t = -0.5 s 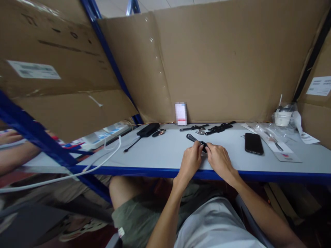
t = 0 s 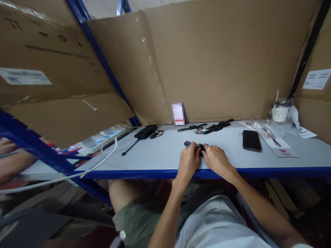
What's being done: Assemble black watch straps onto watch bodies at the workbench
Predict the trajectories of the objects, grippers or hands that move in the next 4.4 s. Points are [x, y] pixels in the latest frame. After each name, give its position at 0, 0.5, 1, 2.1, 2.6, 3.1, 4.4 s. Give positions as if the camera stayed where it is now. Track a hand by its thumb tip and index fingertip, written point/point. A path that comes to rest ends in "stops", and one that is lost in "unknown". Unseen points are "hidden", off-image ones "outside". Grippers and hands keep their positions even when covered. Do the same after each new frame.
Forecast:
right hand: [205, 152]/[204, 150] [206, 153]/[200, 141] [205, 153]/[200, 143] stops

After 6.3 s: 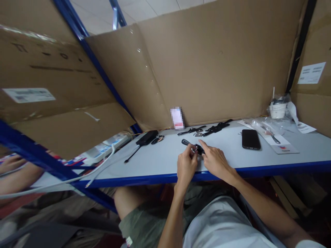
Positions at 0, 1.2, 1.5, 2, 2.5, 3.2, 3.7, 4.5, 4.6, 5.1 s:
right hand: [205, 154]/[199, 139] [207, 154]/[201, 139] [206, 154]/[201, 139] [206, 155]/[200, 142] [206, 156]/[199, 144] [204, 156]/[203, 151] [204, 156]/[203, 151] [202, 158]/[203, 154] [203, 159]/[203, 154] [211, 162]/[207, 157]

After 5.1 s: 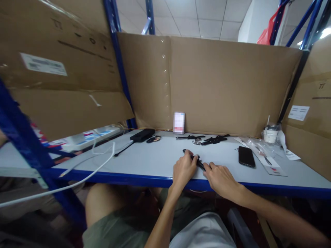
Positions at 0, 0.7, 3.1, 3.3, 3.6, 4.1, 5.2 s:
black watch with strap: [197, 161] [184, 147] [178, 156] [179, 155] [180, 152] [186, 152] [173, 156]
black watch with strap: [190, 137] [190, 137] [184, 155] [185, 155] [188, 154] [195, 155] [189, 155]
bunch of black watch straps: [215, 140] [212, 141] hidden [202, 142] [206, 142] [213, 130] [219, 140]
left hand: [196, 155]/[193, 156] [195, 158]/[193, 152] [172, 155]/[181, 154] [173, 155]/[183, 150] [186, 152]/[188, 147] [197, 148]/[197, 142] [188, 152]/[191, 148]
right hand: [208, 172]/[205, 166] [208, 137]/[211, 135] unknown

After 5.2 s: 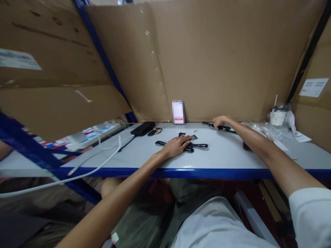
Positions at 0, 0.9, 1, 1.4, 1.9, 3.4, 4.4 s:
black watch with strap: [176, 147] [165, 145] [166, 144] [166, 145] [165, 147] [205, 142] [205, 144]
black watch with strap: [191, 145] [184, 144] [184, 141] [189, 141] [210, 138] [210, 134] [210, 134]
left hand: [190, 141]/[193, 137] [181, 139]/[182, 136] [180, 138]/[182, 137] [178, 136]/[176, 131] [179, 142]/[176, 133] [184, 140]/[180, 133] [197, 146]/[199, 139]
right hand: [216, 130]/[216, 127] [183, 135]/[185, 135] [186, 143]/[188, 140] [199, 143]/[201, 144] [212, 138]/[211, 137] [211, 150]/[212, 149] [213, 149]/[212, 148]

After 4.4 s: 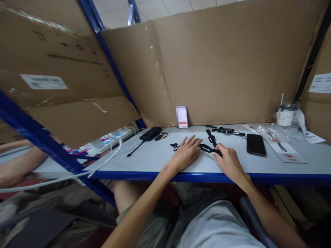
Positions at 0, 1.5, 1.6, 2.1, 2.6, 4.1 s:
black watch with strap: [206, 148] [219, 140] [219, 140] [218, 140] [212, 144] [211, 145]
left hand: [200, 150]/[202, 142] [173, 133]/[178, 129] [174, 136]/[177, 135] [175, 140]/[175, 141] [177, 149]/[177, 148] [195, 146]/[194, 140]
right hand: [215, 153]/[214, 152] [217, 149]/[221, 157] [218, 149]/[221, 156] [217, 150]/[221, 157] [215, 154]/[218, 158] [215, 155]/[216, 157]

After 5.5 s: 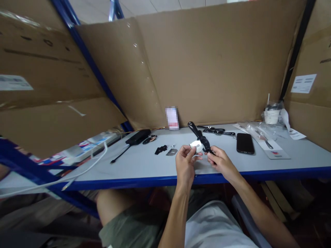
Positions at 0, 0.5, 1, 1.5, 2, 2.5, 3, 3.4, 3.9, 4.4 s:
black watch with strap: [204, 142] [205, 142] [204, 145] [202, 148] [201, 150] [208, 145] [204, 147] [204, 147] [201, 149] [200, 151]
small metal plate: [196, 145] [197, 147] [206, 145] [204, 147] [203, 148] [209, 144] [206, 146] [206, 146] hidden hidden
small black plastic cover: [159, 150] [159, 150] [159, 150] [159, 150] [159, 150] [157, 151] [157, 152] [174, 150] [202, 149] [202, 151]
left hand: [198, 147]/[191, 151] [199, 145]/[197, 149] [203, 148]/[201, 152] [204, 146]/[201, 155] [202, 147]/[200, 156] [164, 143]/[165, 143] [161, 152]/[156, 153] [177, 150]/[170, 153] [202, 147]/[196, 154] [201, 145]/[198, 156]
right hand: [205, 153]/[208, 155] [205, 149]/[204, 152] [204, 149]/[206, 159] [203, 151]/[206, 163] [204, 152]/[205, 164] [209, 147]/[210, 158] [206, 149]/[208, 160] [207, 149]/[208, 161] [205, 151]/[208, 163] [203, 153]/[207, 163]

